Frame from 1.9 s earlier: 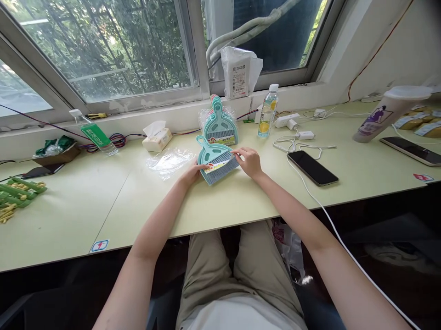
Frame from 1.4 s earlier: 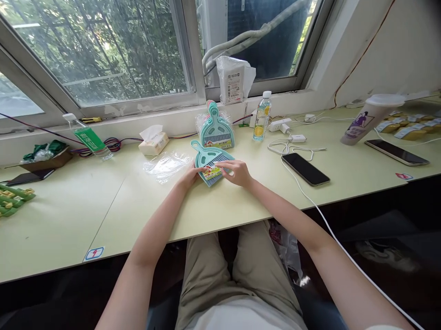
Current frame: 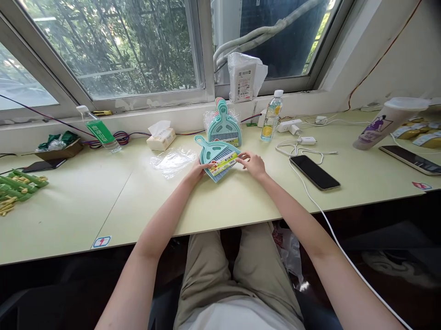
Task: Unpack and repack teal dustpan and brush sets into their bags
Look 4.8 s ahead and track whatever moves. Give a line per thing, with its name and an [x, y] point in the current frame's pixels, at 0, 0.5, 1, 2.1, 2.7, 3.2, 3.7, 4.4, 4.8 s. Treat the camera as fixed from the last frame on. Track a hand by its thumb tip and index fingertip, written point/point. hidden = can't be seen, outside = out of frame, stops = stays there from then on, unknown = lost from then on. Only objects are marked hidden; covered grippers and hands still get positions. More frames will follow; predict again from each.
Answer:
teal dustpan and brush set: [218, 159] [219, 159] [220, 159] [221, 160] [221, 160] [219, 155] [221, 156] [224, 156] [227, 155]
yellow printed label card: [223, 164] [224, 165] [223, 169] [225, 167] [226, 166] [225, 161] [228, 160] [230, 160] [235, 158]
left hand: [214, 166]/[212, 152] [215, 167]/[211, 152] [216, 168]/[213, 151] [217, 168]/[214, 153] [218, 167]/[214, 152] [215, 163]/[210, 151] [220, 165]/[212, 151] [223, 167]/[217, 152] [191, 157]/[191, 154]
right hand: [236, 158]/[239, 158] [238, 156]/[240, 158] [236, 164]/[233, 164] [236, 156]/[237, 156] [236, 155]/[237, 156] [245, 148]/[249, 145] [232, 161]/[232, 156] [230, 162]/[232, 159] [234, 161]/[236, 157]

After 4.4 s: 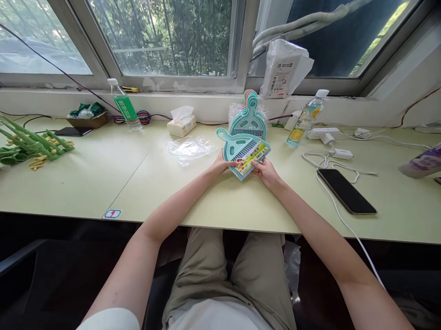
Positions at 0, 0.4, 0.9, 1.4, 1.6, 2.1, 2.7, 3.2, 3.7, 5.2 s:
teal dustpan and brush set: [245, 153] [248, 153] [246, 156] [239, 161] [247, 157] [244, 156] [249, 152] [255, 143] [251, 145] [251, 147]
clear plastic bag: [191, 149] [186, 151] [192, 150] [204, 136] [205, 134] [224, 132] [233, 129] [234, 121] [251, 134] [253, 139]
yellow printed label card: [251, 159] [255, 158] [253, 160] [248, 163] [254, 160] [251, 159] [254, 157] [263, 152] [258, 153] [256, 159]
left hand: [242, 164]/[237, 147] [208, 148]/[209, 145] [202, 155]/[206, 145] [202, 148]/[209, 147] [204, 147]/[210, 147] [221, 151]/[226, 152] [231, 156]/[239, 148] [214, 136]/[214, 131] [238, 149]/[241, 152] [249, 162]/[243, 154]
right hand: [250, 161]/[252, 158] [255, 160]/[257, 157] [252, 163]/[254, 158] [249, 164]/[250, 159] [253, 161]/[256, 157] [252, 161]/[254, 157] [253, 159]/[256, 155] [262, 155]/[265, 150] [257, 156]/[259, 155] [268, 150]/[267, 152]

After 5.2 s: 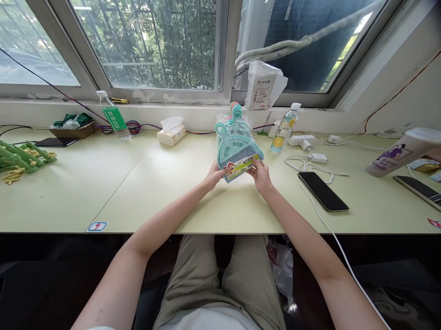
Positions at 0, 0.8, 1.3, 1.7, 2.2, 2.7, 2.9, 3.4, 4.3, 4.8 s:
teal dustpan and brush set: [237, 154] [236, 152] [236, 153] [235, 153] [236, 154] [234, 155] [235, 154] [239, 155] [244, 149] [224, 166]
clear plastic bag: [236, 147] [235, 147] [235, 148] [235, 148] [235, 150] [232, 150] [232, 149] [235, 152] [244, 149] [222, 165]
yellow printed label card: [242, 165] [239, 166] [239, 166] [240, 165] [241, 166] [239, 165] [238, 164] [242, 161] [247, 158] [230, 173]
left hand: [235, 168]/[230, 160] [229, 171]/[231, 160] [228, 170]/[230, 161] [228, 169]/[229, 161] [228, 170]/[229, 163] [228, 168]/[228, 161] [229, 166]/[231, 161] [238, 172]/[237, 165] [238, 169]/[242, 164] [211, 151]/[225, 153]
right hand: [252, 157]/[252, 158] [255, 155]/[250, 156] [249, 159]/[248, 158] [243, 165]/[245, 159] [243, 162]/[245, 161] [240, 167]/[241, 164] [241, 166]/[243, 163] [243, 165]/[246, 163] [247, 162]/[248, 155] [234, 175]/[232, 170]

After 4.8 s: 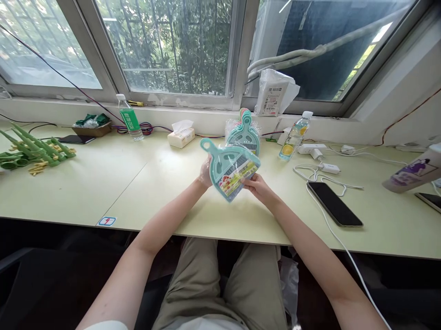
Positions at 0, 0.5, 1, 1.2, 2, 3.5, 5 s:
teal dustpan and brush set: [232, 171] [243, 159] [246, 156] [247, 157] [244, 157] [233, 151] [245, 166]
clear plastic bag: [230, 169] [243, 157] [246, 155] [247, 156] [244, 156] [233, 151] [245, 166]
yellow printed label card: [238, 178] [245, 168] [249, 167] [250, 169] [248, 167] [235, 158] [246, 173]
left hand: [219, 154]/[233, 158] [220, 153]/[236, 156] [240, 169]/[239, 160] [240, 171]/[239, 163] [242, 173]/[240, 165] [225, 164]/[227, 157] [238, 179]/[238, 174]
right hand: [241, 180]/[239, 174] [247, 171]/[246, 166] [251, 171]/[249, 164] [251, 172]/[250, 165] [250, 170]/[250, 165] [268, 165]/[267, 153] [271, 162]/[264, 162]

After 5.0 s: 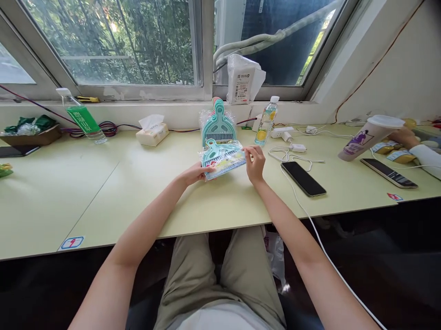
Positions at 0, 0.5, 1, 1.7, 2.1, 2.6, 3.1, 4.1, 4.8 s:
left hand: [217, 171]/[217, 166] [218, 175]/[218, 164] [210, 167]/[210, 161] [209, 170]/[209, 165] [211, 169]/[211, 165] [216, 175]/[217, 163] [212, 157]/[205, 146] [210, 158]/[208, 161] [217, 177]/[216, 155]
right hand: [247, 150]/[240, 151] [244, 151]/[239, 148] [236, 159]/[233, 145] [231, 160]/[228, 159] [233, 157]/[230, 155] [233, 159]/[234, 155] [239, 159]/[241, 156] stops

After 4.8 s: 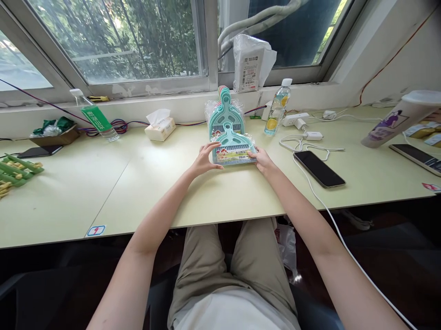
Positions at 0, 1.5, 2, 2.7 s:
teal dustpan and brush set: [233, 148] [234, 142] [233, 145] [205, 146]
clear plastic bag: [233, 148] [234, 142] [233, 145] [205, 146]
yellow printed label card: [234, 156] [233, 152] [234, 153] [206, 154]
left hand: [225, 169]/[223, 147] [220, 150]/[220, 149] [224, 158]/[207, 140] [194, 152]/[192, 151]
right hand: [246, 153]/[248, 147] [244, 151]/[249, 145] [245, 150]/[251, 146] [236, 154]/[234, 153]

